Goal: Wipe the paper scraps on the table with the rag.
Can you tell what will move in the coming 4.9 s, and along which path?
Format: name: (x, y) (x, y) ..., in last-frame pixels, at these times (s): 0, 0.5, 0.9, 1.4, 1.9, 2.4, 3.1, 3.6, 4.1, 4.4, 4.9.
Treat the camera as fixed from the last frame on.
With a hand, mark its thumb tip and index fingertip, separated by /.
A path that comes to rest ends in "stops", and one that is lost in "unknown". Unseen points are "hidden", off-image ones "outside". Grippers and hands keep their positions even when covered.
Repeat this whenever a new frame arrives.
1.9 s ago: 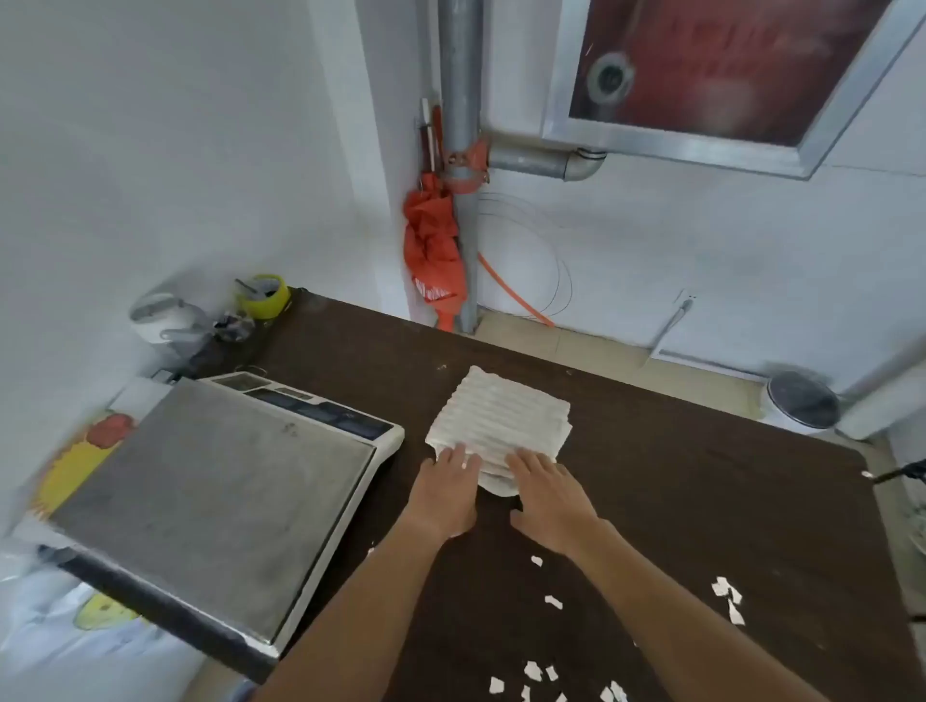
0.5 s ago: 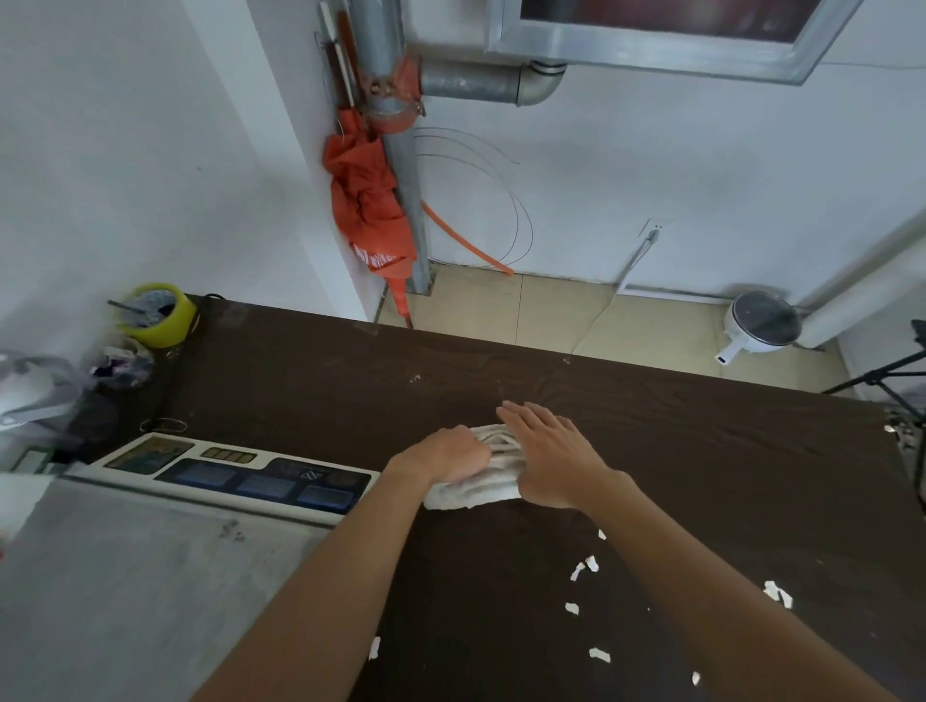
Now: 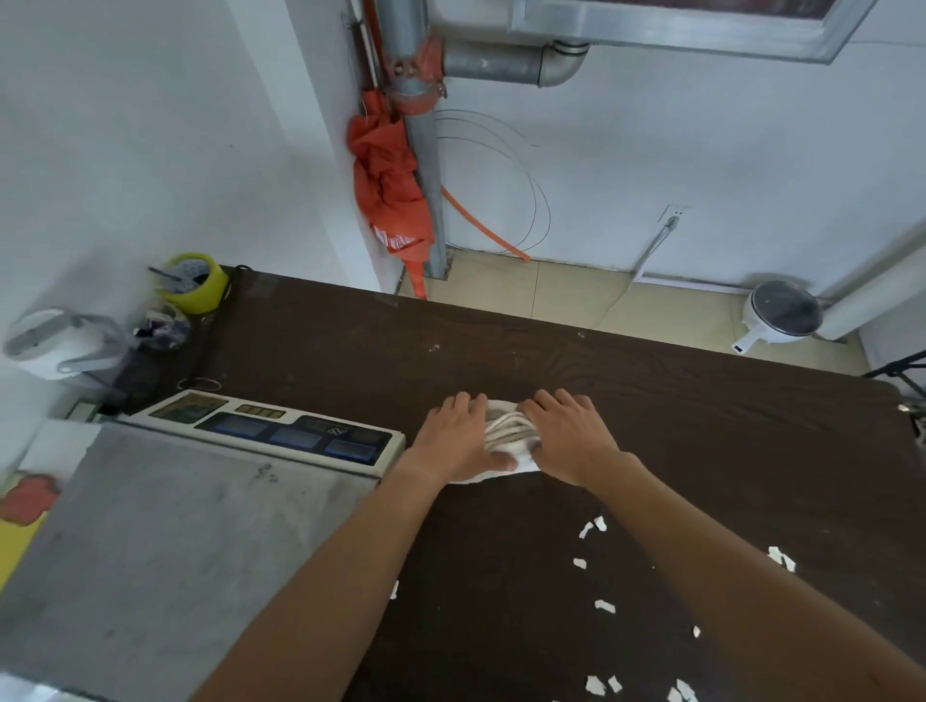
white cloth rag: (503, 439) (482, 404) (472, 425) (471, 433) (505, 468) (591, 520) (700, 615) (591, 564) (438, 603) (443, 669) outside
white paper scraps: (615, 622) (615, 622) (615, 622) (615, 622) (615, 622) (615, 622) outside outside outside outside outside
left hand: (514, 461)/(482, 392) (477, 421)/(462, 388) (473, 471)/(446, 435) (478, 482)/(444, 438) (519, 506)/(479, 468) (606, 561)/(561, 518) (696, 655)/(664, 592) (538, 580)/(548, 524) (409, 651)/(397, 597) outside/(413, 685) outside
right hand: (532, 443)/(517, 405) (509, 423)/(478, 353) (493, 441)/(472, 388) (494, 449)/(472, 393) (523, 478)/(501, 427) (611, 532)/(583, 477) (728, 634)/(697, 565) (608, 588)/(608, 523) (463, 617)/(451, 555) (465, 649)/(421, 617) (563, 686)/(503, 654)

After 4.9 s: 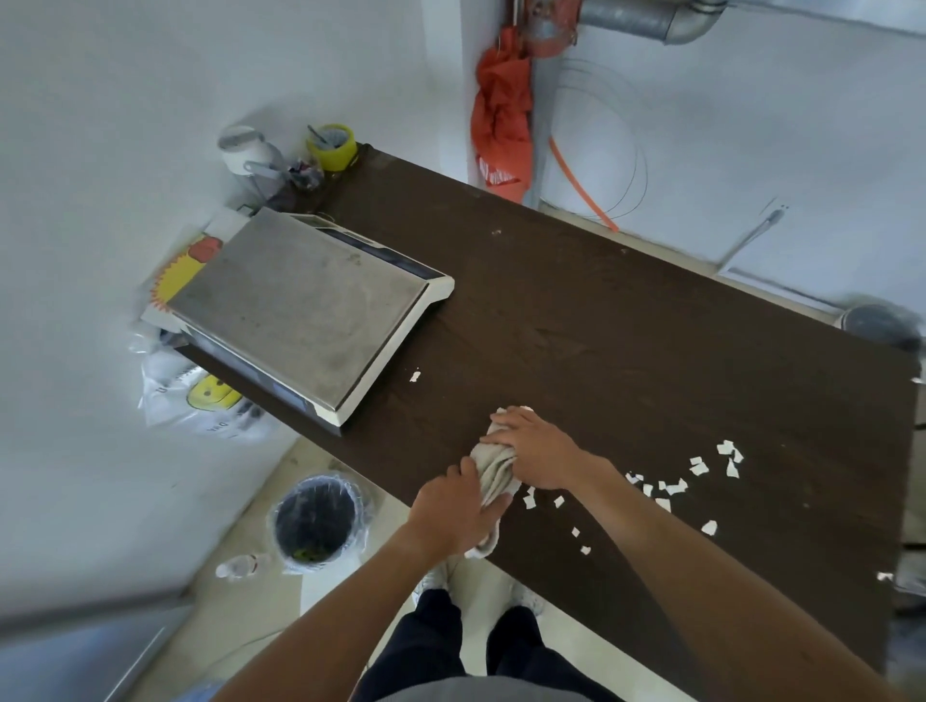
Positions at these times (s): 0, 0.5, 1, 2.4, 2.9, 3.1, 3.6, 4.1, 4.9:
white cloth rag: (493, 472) (569, 492) (557, 459) (501, 495) (561, 508) (561, 506) (509, 435) (497, 406) (487, 290)
white paper scraps: (658, 489) (652, 526) (650, 521) (650, 521) (677, 505) (680, 492) (630, 518) stops
left hand: (506, 493)/(467, 474) (587, 515)/(541, 491) (556, 467)/(529, 450) (514, 523)/(480, 500) (570, 540)/(534, 511) (568, 534)/(534, 513) (520, 471)/(492, 453) (513, 453)/(474, 427) (502, 329)/(488, 322)
right hand: (516, 460)/(481, 432) (596, 470)/(550, 455) (592, 442)/(554, 423) (530, 500)/(505, 458) (594, 518)/(568, 470) (589, 511)/(562, 466) (528, 461)/(499, 413) (490, 426)/(486, 396) (468, 300)/(459, 298)

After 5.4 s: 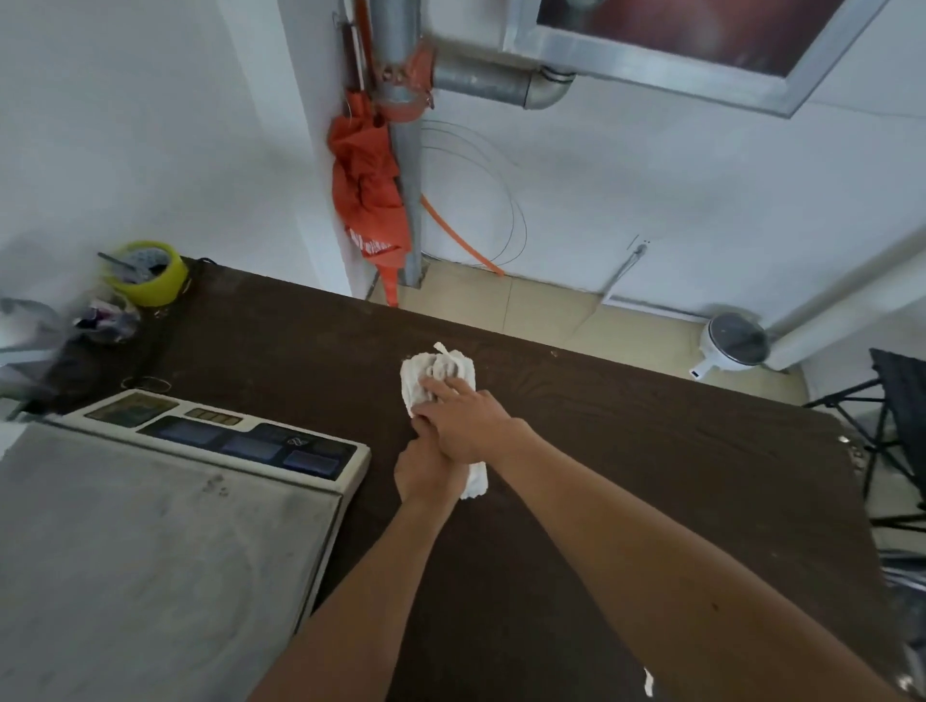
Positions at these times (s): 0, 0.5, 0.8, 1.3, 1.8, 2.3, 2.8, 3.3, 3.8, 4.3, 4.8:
white cloth rag: (444, 410) (530, 413) (583, 427) (680, 439) (780, 423) (829, 483) (772, 574) (713, 635) (675, 556) (553, 484) (599, 421)
white paper scraps: (648, 680) (648, 680) (648, 680) (648, 680) (648, 680) (648, 680) (656, 687) outside stops
left hand: (454, 442)/(414, 420) (530, 447)/(496, 414) (583, 463)/(548, 429) (678, 468)/(639, 434) (763, 445)/(751, 410) (784, 493)/(837, 459) (751, 563)/(768, 534) (691, 628)/(714, 591) (638, 566)/(646, 529) (563, 537)/(528, 513) (603, 460)/(567, 439)
right hand: (419, 420)/(415, 414) (510, 417)/(501, 408) (567, 432)/(554, 425) (685, 450)/(657, 427) (786, 437)/(778, 401) (816, 498)/(851, 478) (764, 575)/(795, 578) (696, 642)/(731, 635) (680, 570)/(697, 533) (568, 497)/(533, 458) (621, 430)/(589, 394)

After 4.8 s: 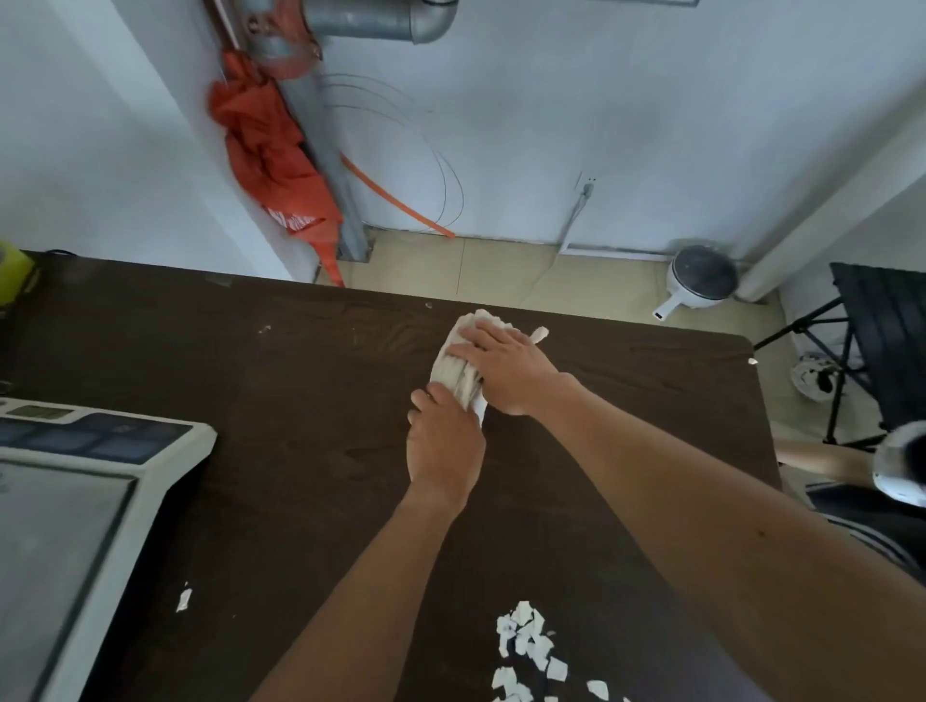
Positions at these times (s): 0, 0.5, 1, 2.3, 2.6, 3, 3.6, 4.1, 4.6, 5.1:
white cloth rag: (462, 369) (570, 338) (684, 377) outside outside (615, 699) (652, 559) (668, 466) (716, 493) (794, 679)
white paper scraps: (524, 654) (524, 654) (524, 654) (531, 644) outside outside stops
left hand: (467, 411)/(430, 393) (561, 376)/(532, 349) (667, 417)/(646, 376) (647, 671)/(712, 655) (582, 646)/(644, 640) (582, 630)/(636, 622) (615, 569)/(613, 523) (641, 482)/(628, 441) (686, 522)/(670, 471) (751, 699)/(738, 625)
right hand: (486, 376)/(448, 341) (591, 348)/(564, 308) (697, 397)/(682, 350) outside outside outside (678, 578)/(683, 520) (698, 473)/(685, 426) (743, 512)/(725, 459) outside/(812, 645)

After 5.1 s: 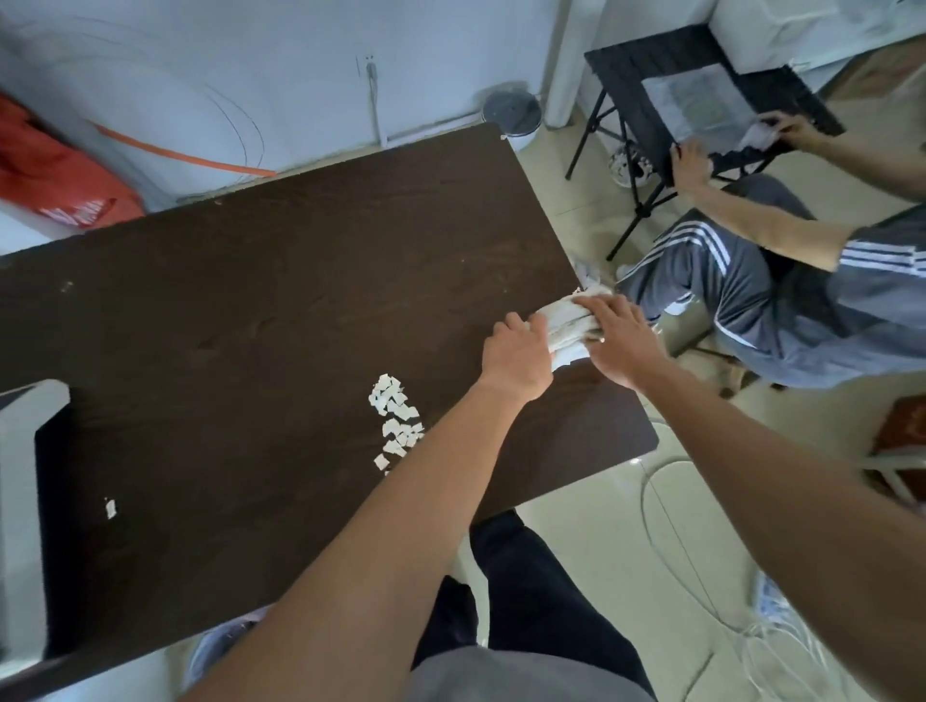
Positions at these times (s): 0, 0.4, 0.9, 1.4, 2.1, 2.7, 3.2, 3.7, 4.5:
white cloth rag: (569, 327) (603, 401) (570, 451) (469, 466) (334, 445) (316, 520) (365, 471) (166, 503) (280, 538)
left hand: (546, 352)/(528, 315) (567, 422)/(563, 381) (525, 431)/(548, 402) (452, 417)/(484, 406) (278, 413)/(318, 377) (269, 511)/(297, 469) (305, 468)/(334, 421) (134, 545)/(110, 507) (308, 554)/(307, 581)
right hand: (590, 341)/(575, 303) (616, 420)/(617, 376) (561, 469)/(596, 465) (457, 460)/(500, 464) (321, 453)/(374, 421) (306, 539)/(352, 503) (363, 477)/(398, 447) (201, 485)/(185, 457) (276, 513)/(240, 528)

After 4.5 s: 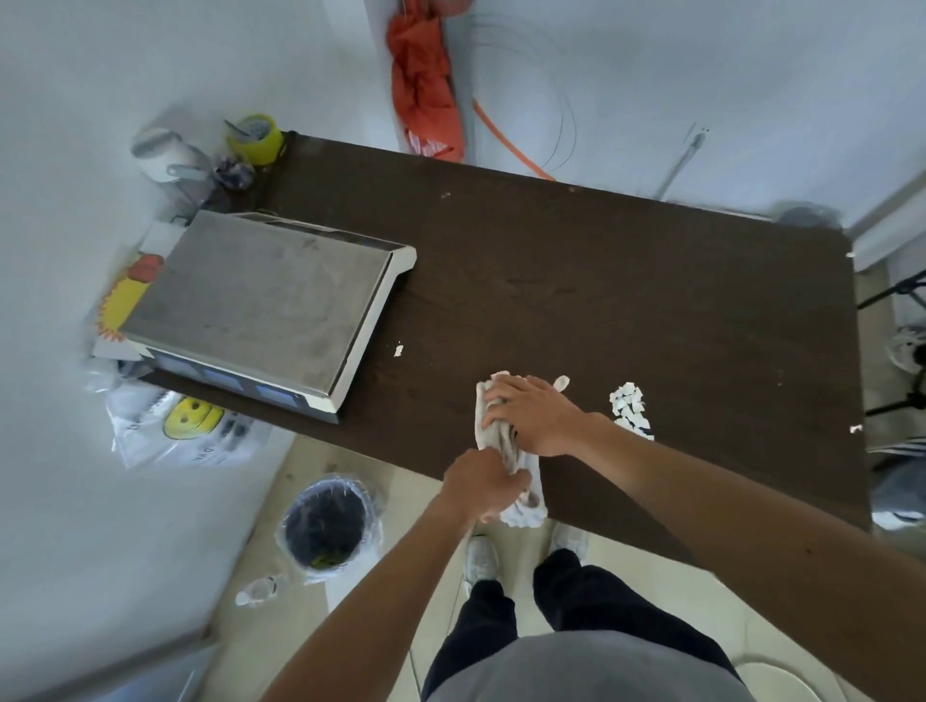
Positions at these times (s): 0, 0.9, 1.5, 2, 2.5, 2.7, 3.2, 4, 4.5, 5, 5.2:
white cloth rag: (506, 447) (549, 349) (672, 364) (644, 412) (631, 430) (641, 395) (600, 378) (602, 374) (604, 350) (628, 401) (665, 386)
white paper scraps: (629, 411) (629, 411) (637, 413) (620, 443) (604, 469) stops
left hand: (523, 473)/(503, 492) (546, 366)/(524, 367) (642, 359)/(641, 340) (616, 394)/(632, 386) (603, 410)/(622, 402) (609, 377)/(626, 365) (578, 368)/(574, 358) (576, 366)/(569, 363) (576, 358)/(578, 334) (600, 398)/(610, 379) (632, 380)/(646, 357)
right hand: (516, 428)/(482, 421) (578, 325)/(544, 310) (689, 378)/(697, 351) (653, 431)/(671, 417) (645, 447)/(658, 431) (660, 412)/(670, 393) (626, 381)/(632, 361) (663, 350)/(660, 368) (625, 369)/(628, 321) (648, 423)/(656, 387) (681, 406)/(694, 372)

